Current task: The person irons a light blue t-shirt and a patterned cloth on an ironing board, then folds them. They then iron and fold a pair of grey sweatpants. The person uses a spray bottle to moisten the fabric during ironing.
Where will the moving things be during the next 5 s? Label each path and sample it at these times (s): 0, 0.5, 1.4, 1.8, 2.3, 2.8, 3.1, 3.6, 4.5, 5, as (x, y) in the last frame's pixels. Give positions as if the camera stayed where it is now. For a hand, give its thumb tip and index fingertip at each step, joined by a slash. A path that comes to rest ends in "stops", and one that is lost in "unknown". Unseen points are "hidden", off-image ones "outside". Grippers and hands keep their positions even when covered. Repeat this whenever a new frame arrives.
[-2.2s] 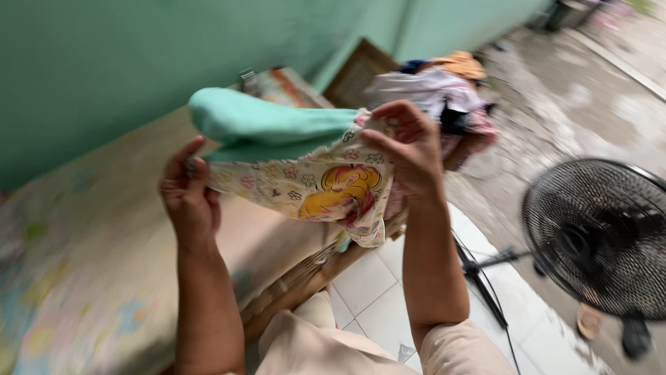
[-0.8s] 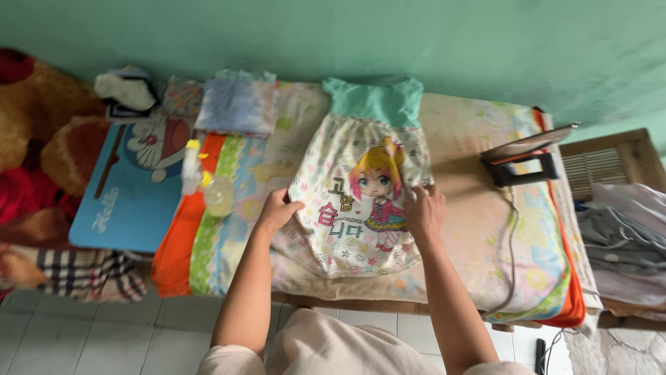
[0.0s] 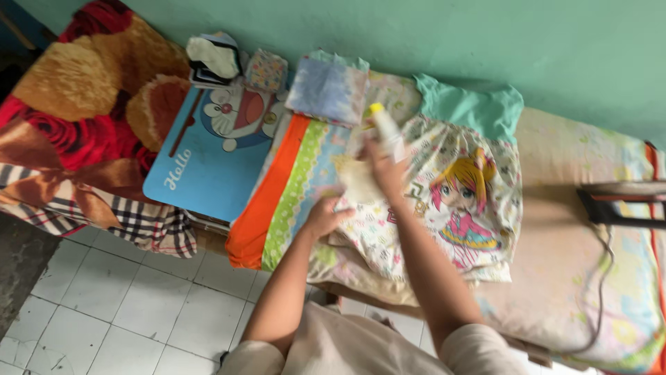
mint and white cartoon-print dress: (453, 187) (436, 198) (413, 215) (418, 210) (422, 230) (549, 47) (480, 140) (464, 173) (450, 197) (449, 197)
clear spray bottle with yellow nozzle: (375, 156) (470, 253) (482, 207) (518, 200) (481, 192) outside (556, 247) (538, 325) (461, 262) (538, 237)
left hand: (352, 213)/(352, 206) (350, 203)/(341, 195) (354, 224)/(350, 211) (397, 139)/(386, 136) (449, 145)/(454, 148) outside (362, 152)/(364, 134) (434, 207)/(426, 178) (362, 214)/(360, 211) (420, 217)/(418, 210)
right hand: (362, 146)/(368, 131) (451, 244)/(454, 244) (468, 199)/(475, 193) (505, 191)/(507, 195) (464, 187)/(461, 182) outside (538, 238)/(534, 223) (525, 291)/(522, 277) (440, 246)/(445, 243) (533, 211)/(542, 212)

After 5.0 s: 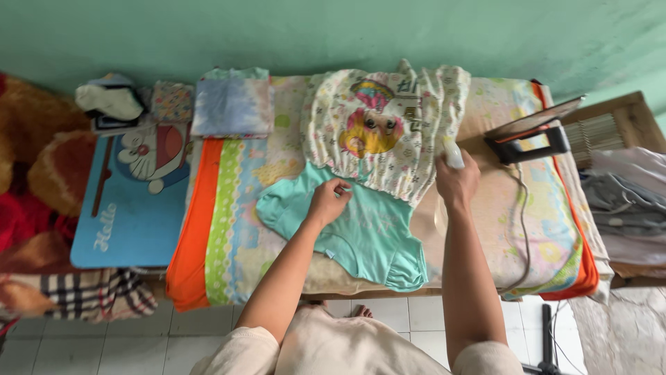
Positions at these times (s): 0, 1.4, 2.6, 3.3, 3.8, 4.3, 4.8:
mint and white cartoon-print dress: (369, 167) (361, 148) (455, 199) (395, 226) (396, 214) (399, 214) (391, 214)
clear spray bottle with yellow nozzle: (450, 177) (198, 179) stops
left hand: (349, 193)/(346, 187) (220, 202)/(179, 208) (241, 94)/(268, 96) (342, 186)/(330, 180) (391, 151)/(388, 137) (413, 179)/(420, 159) (380, 164)/(372, 151)
right hand: (439, 155)/(447, 154) (291, 185)/(289, 171) (559, 68)/(593, 33) (445, 177)/(453, 184) (425, 171)/(428, 162) (424, 176)/(430, 161) (534, 132)/(546, 131)

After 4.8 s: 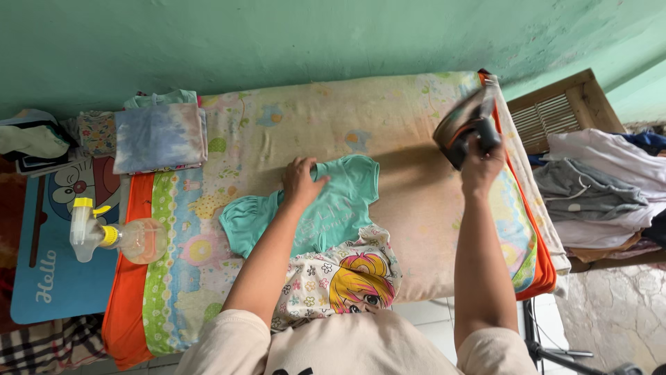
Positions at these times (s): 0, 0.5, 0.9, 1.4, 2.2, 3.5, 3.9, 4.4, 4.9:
mint and white cartoon-print dress: (328, 240) (321, 252) (303, 253) (274, 260) (246, 261) (319, 253) (319, 253) (324, 241) (337, 255)
black electric iron: (468, 128) (381, 184) (389, 186) (282, 217) (243, 199) (409, 213) (513, 205) (517, 125) (497, 128)
left hand: (324, 179)/(315, 166) (296, 209)/(280, 193) (226, 216)/(200, 212) (214, 230)/(210, 238) (201, 237)/(194, 241) (320, 202)/(299, 177) (411, 214)/(398, 180) (391, 205)/(393, 186) (366, 198)/(361, 193)
right hand: (471, 136)/(483, 134) (356, 171)/(378, 162) (364, 175)/(386, 166) (257, 223)/(280, 205) (218, 213)/(234, 191) (389, 200)/(412, 191) (494, 187)/(523, 177) (534, 126)/(541, 132) (501, 150)/(517, 147)

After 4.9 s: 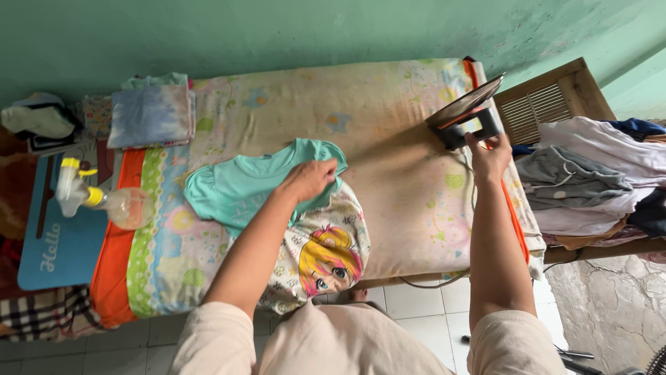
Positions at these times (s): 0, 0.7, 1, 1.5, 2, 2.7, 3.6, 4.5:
mint and white cartoon-print dress: (297, 221) (294, 138) (263, 80) (267, 134) (272, 138) (278, 144) (281, 147) (326, 150)
left hand: (335, 177)/(330, 172) (187, 31)/(191, 21) (164, 97)/(163, 95) (220, 205)/(215, 192) (204, 206)/(209, 199) (209, 208)/(212, 200) (170, 176)/(167, 169) (288, 167)/(296, 159)
right hand: (468, 136)/(484, 133) (380, 130)/(398, 129) (389, 121)/(390, 114) (381, 147)/(394, 135) (427, 200)/(426, 197) (397, 193)/(400, 183) (453, 205)/(443, 196) (503, 182)/(504, 173)

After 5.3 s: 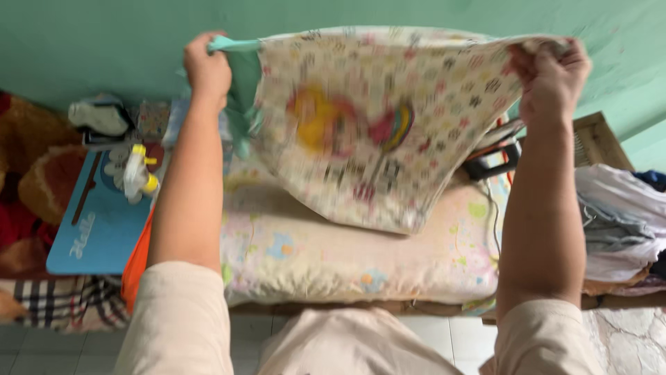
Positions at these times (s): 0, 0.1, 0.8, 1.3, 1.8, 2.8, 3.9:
mint and white cartoon-print dress: (359, 120) (356, 92) (343, 183) (346, 199) (343, 202) (340, 199) (343, 197)
black electric iron: (494, 153) (494, 153) (494, 153) (494, 153) (494, 153) (494, 153) (441, 241)
left hand: (212, 36)/(217, 21) (195, 32)/(194, 5) (250, 238)/(258, 218) (227, 281)/(227, 273) (226, 220)/(211, 223) (215, 246)/(195, 239) (288, 242)/(272, 226)
right hand: (547, 38)/(544, 35) (582, 18)/(584, 16) (468, 239)/(472, 238) (472, 263)/(471, 258) (475, 240)/(485, 242) (484, 253)/(494, 257) (417, 242)/(435, 226)

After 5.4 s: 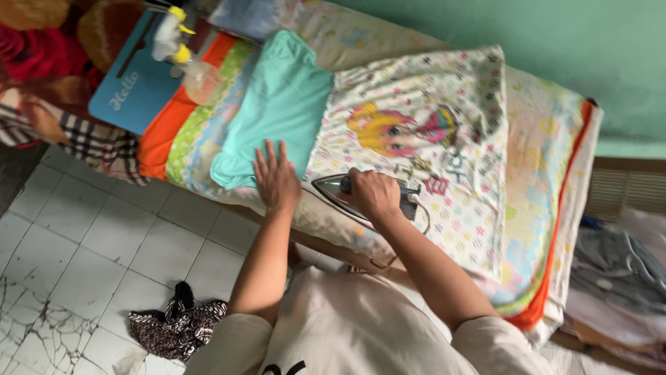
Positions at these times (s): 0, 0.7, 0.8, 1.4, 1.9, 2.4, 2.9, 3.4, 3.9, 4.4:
mint and white cartoon-print dress: (375, 141) (375, 141) (375, 141) (342, 125) (329, 113) (326, 107) (329, 117) (320, 104) (333, 118) (330, 124)
black electric iron: (362, 196) (421, 223) (391, 207) (304, 163) (266, 146) (278, 140) (279, 124) (273, 79) (284, 129) (445, 200)
left hand: (291, 163)/(280, 141) (291, 161)/(279, 137) (292, 163)/(279, 144) (221, 148)/(213, 161) (219, 148)/(216, 157) (234, 98)/(225, 97) (238, 79)/(231, 68) (229, 81)/(221, 67) (231, 84)/(228, 73) (226, 84)/(224, 75)
right hand: (338, 196)/(358, 182) (399, 223)/(422, 213) (367, 208)/(389, 196) (283, 163)/(305, 150) (243, 149)/(266, 137) (257, 141)/(282, 134) (259, 120)/(284, 116) (252, 77)/(272, 63) (264, 122)/(289, 120) (436, 179)/(463, 193)

